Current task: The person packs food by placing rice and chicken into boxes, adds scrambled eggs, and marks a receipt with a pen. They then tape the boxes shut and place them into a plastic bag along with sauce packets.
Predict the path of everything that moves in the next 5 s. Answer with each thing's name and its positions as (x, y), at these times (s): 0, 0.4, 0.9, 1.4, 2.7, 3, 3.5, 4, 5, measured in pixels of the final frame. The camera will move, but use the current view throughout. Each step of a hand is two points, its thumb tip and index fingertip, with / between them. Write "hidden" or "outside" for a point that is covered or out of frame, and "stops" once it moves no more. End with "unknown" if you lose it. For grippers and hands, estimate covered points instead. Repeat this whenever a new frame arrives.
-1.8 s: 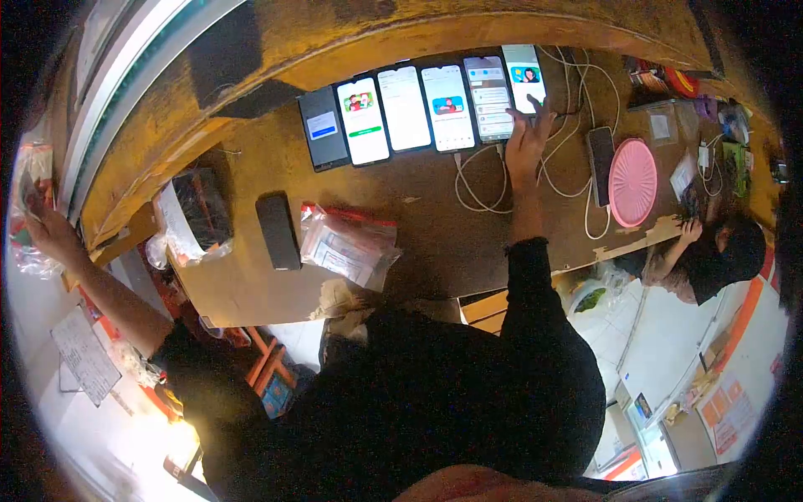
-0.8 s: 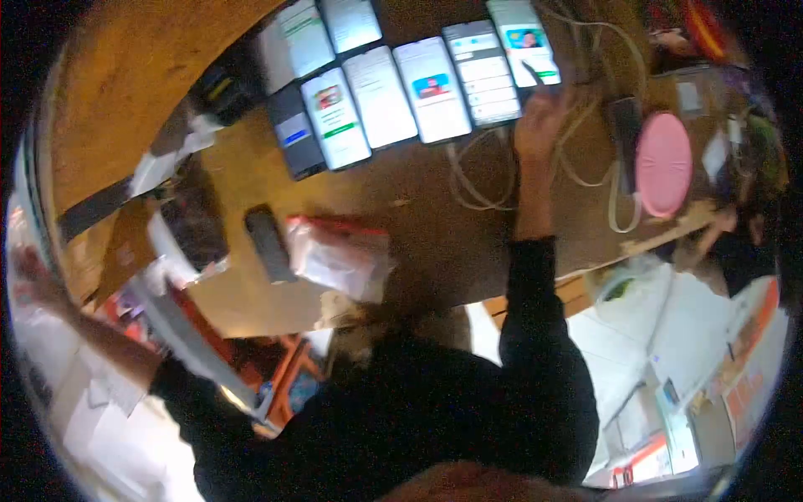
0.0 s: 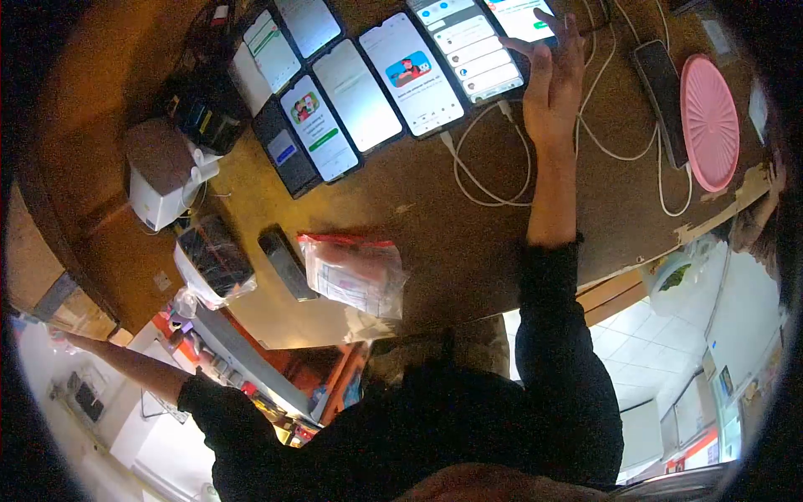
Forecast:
right hand: (546, 41)/(568, 7) (529, 52)/(515, 20) (531, 39)/(511, 16) (527, 43)/(530, 10) (505, 48)/(487, 40) (491, 49)/(482, 29) (511, 42)/(499, 17) (515, 34)/(522, 1) (285, 184)/(280, 150)

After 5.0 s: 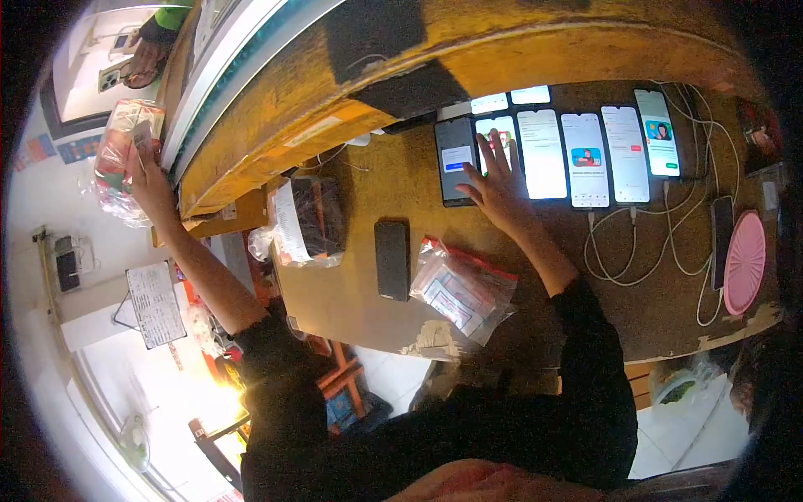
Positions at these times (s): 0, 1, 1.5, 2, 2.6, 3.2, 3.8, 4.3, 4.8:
white paper receipt with pink mark: (142, 136) (140, 140) (141, 138) (142, 137) (142, 134) (148, 138) (151, 168) (138, 171) (155, 254)
left hand: (141, 145)/(144, 138) (148, 150)/(139, 141) (148, 148)/(142, 138) (147, 145)/(142, 137) (145, 146)/(146, 138) (151, 148)/(152, 135) (154, 155)/(151, 159) (141, 167)/(129, 166) (141, 248)/(143, 233)
right hand: (460, 189)/(467, 160) (655, 164)/(641, 140) (651, 164)/(640, 144) (644, 143)/(643, 113) (629, 137)/(631, 104) (432, 90)/(434, 73) (276, 399)/(270, 368) outside (98, 171)/(100, 146)

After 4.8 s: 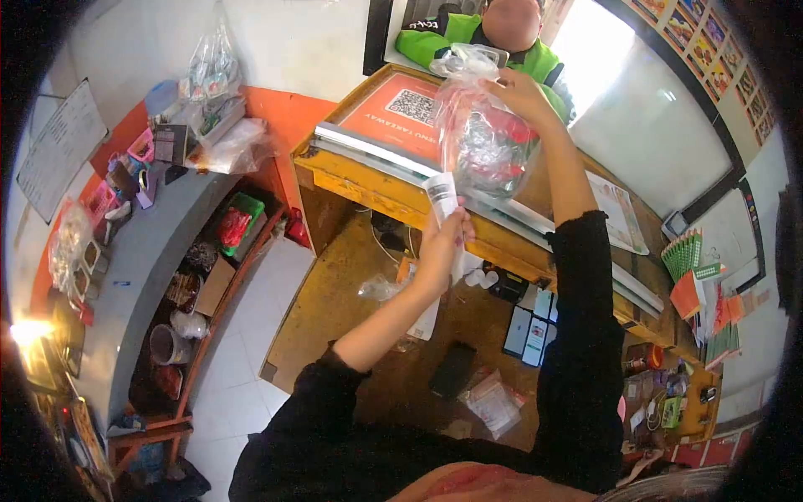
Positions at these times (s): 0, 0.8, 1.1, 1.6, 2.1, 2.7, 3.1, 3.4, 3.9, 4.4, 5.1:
clear plastic bag of red and green food boxes: (487, 138) (521, 231) (534, 236) (537, 235) (528, 173) (509, 165) (510, 176) (521, 179) (537, 175) (537, 181) (548, 192)
white paper receipt with pink mark: (448, 226) (495, 321) (498, 314) (504, 301) (509, 289) (356, 388) (371, 493) outside (406, 401) (446, 381) (464, 372)
left hand: (462, 207)/(464, 197) (520, 284)/(519, 280) (532, 287)/(533, 282) (534, 287)/(536, 282) (509, 239)/(523, 233) (240, 420)/(227, 335) (223, 497)/(195, 472) outside (372, 397)/(401, 322) (437, 358)/(469, 319) (453, 347)/(476, 307)
right hand: (479, 82)/(489, 78) (609, 158)/(596, 150) (606, 188)/(598, 170) (608, 178)/(595, 170) (619, 138)/(609, 135) (564, 160)/(574, 142) (512, 195)/(557, 166) (515, 207)/(551, 166) (535, 206)/(585, 182) (536, 203)/(586, 183) (563, 200)/(589, 192)

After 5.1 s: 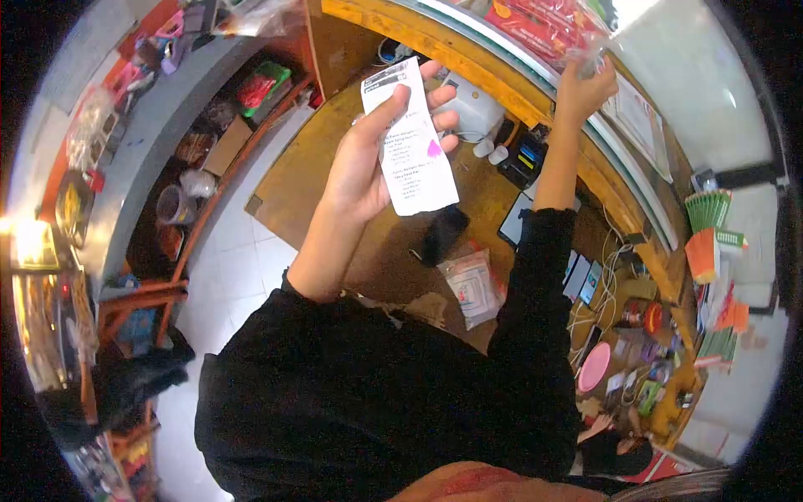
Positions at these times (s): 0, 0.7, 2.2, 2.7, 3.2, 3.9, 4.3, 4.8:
clear plastic bag of red and green food boxes: (550, 28) (587, 59) hidden hidden hidden hidden hidden hidden
white paper receipt with pink mark: (409, 138) (391, 177) (194, 277) (178, 318) (137, 369) (101, 378) (106, 387) (96, 371)
open takeaway box with rice and chicken: hidden hidden hidden (78, 372) (78, 372) (78, 372) (83, 366) (84, 319)
left hand: (391, 86)/(433, 69) (370, 146)/(377, 121) (171, 290)/(169, 285) (165, 332)/(166, 327) (131, 374)/(131, 364) (98, 372)/(100, 367) (105, 384)/(109, 386) (98, 373)/(96, 374)
right hand: (575, 56)/(606, 59) (483, 120)/(454, 130) (208, 259)/(221, 260) (192, 299)/(204, 293) (152, 325)/(160, 323) (99, 350)/(106, 349) (98, 353)/(105, 354) (98, 298)/(103, 292)

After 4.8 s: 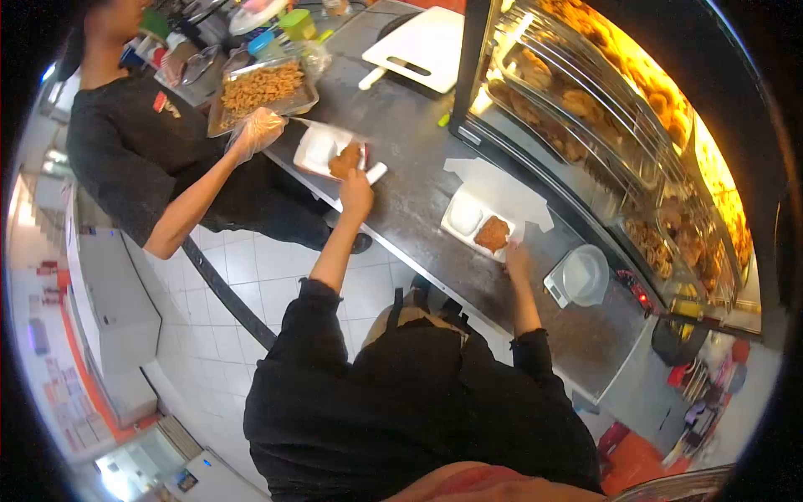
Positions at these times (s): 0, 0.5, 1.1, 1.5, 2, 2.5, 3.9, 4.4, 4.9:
white paper receipt with pink mark: (368, 179) (371, 189) (499, 292) (602, 349) (655, 405) (709, 421) (722, 414) (718, 414) (715, 410)
open takeaway box with rice and chicken: (484, 220) (500, 240) (584, 406) (603, 449) (639, 408) (655, 395) stops
open takeaway box with rice and chicken: (333, 152) (409, 203) (524, 296) (602, 351) (641, 382) stops
small packet of green vegetables: hidden hidden hidden hidden hidden hidden hidden (662, 409) (653, 392)
left hand: (364, 184)/(361, 176) (386, 189)/(375, 187) (516, 299)/(508, 297) (614, 353)/(604, 350) (673, 395)/(664, 396) (724, 410)/(724, 406) (730, 411)/(734, 396) (726, 410)/(730, 398) (724, 406)/(729, 393)
right hand: (508, 242)/(511, 243) (535, 260)/(532, 254) (590, 426)/(588, 413) (597, 470)/(597, 460) (644, 425)/(641, 420) (706, 436)/(701, 428) (718, 322)/(720, 323) (677, 403)/(674, 396) (656, 371)/(659, 361)

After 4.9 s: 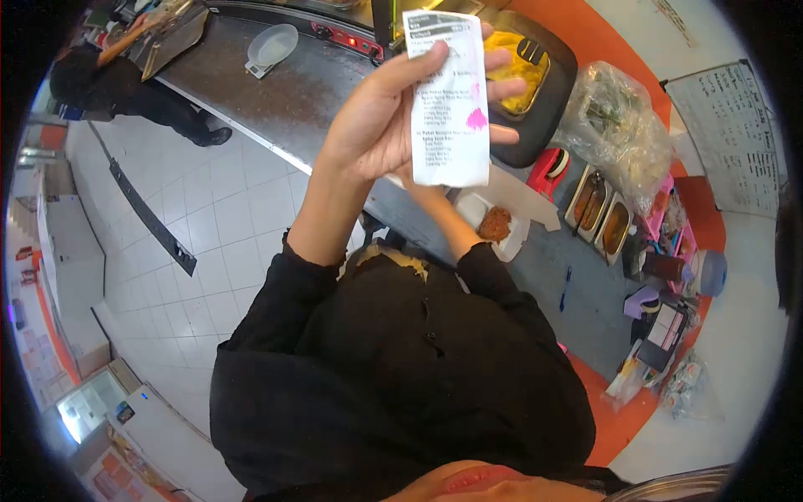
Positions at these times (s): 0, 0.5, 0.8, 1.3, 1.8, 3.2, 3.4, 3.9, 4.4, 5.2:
white paper receipt with pink mark: (448, 100) (432, 94) (463, 122) (479, 128) (464, 78) outside (449, 51) (448, 87) (441, 88) (438, 86)
small packet of green vegetables: (405, 187) (397, 170) (392, 171) (384, 172) (375, 173) stops
small packet of green vegetables: (452, 212) (475, 214) (487, 215) (476, 209) (466, 203) stops
dark translucent tray lid: (527, 82) (527, 82) (527, 82) (527, 82) (527, 82) (576, 10) (558, 0) stops
black-handled serving scraper: hidden hidden hidden hidden hidden (478, 81) (483, 73) (466, 59) (458, 65) (467, 61)
left hand: (439, 50)/(483, 37) (420, 41)/(463, 31) (462, 70)/(505, 69) (486, 83)/(528, 86) (474, 44)/(501, 50) outside (462, 28)/(463, 33) (452, 73)/(456, 74) (445, 73)/(446, 75) (445, 70)/(446, 73)
right hand: (404, 150)/(413, 138) (416, 158)/(425, 151) (483, 208)/(487, 200) (471, 213)/(472, 205) (555, 130)/(543, 127) (464, 87)/(480, 92) (476, 88)/(486, 81) (466, 76)/(473, 65) (467, 79)/(470, 70) (477, 69)/(481, 61)

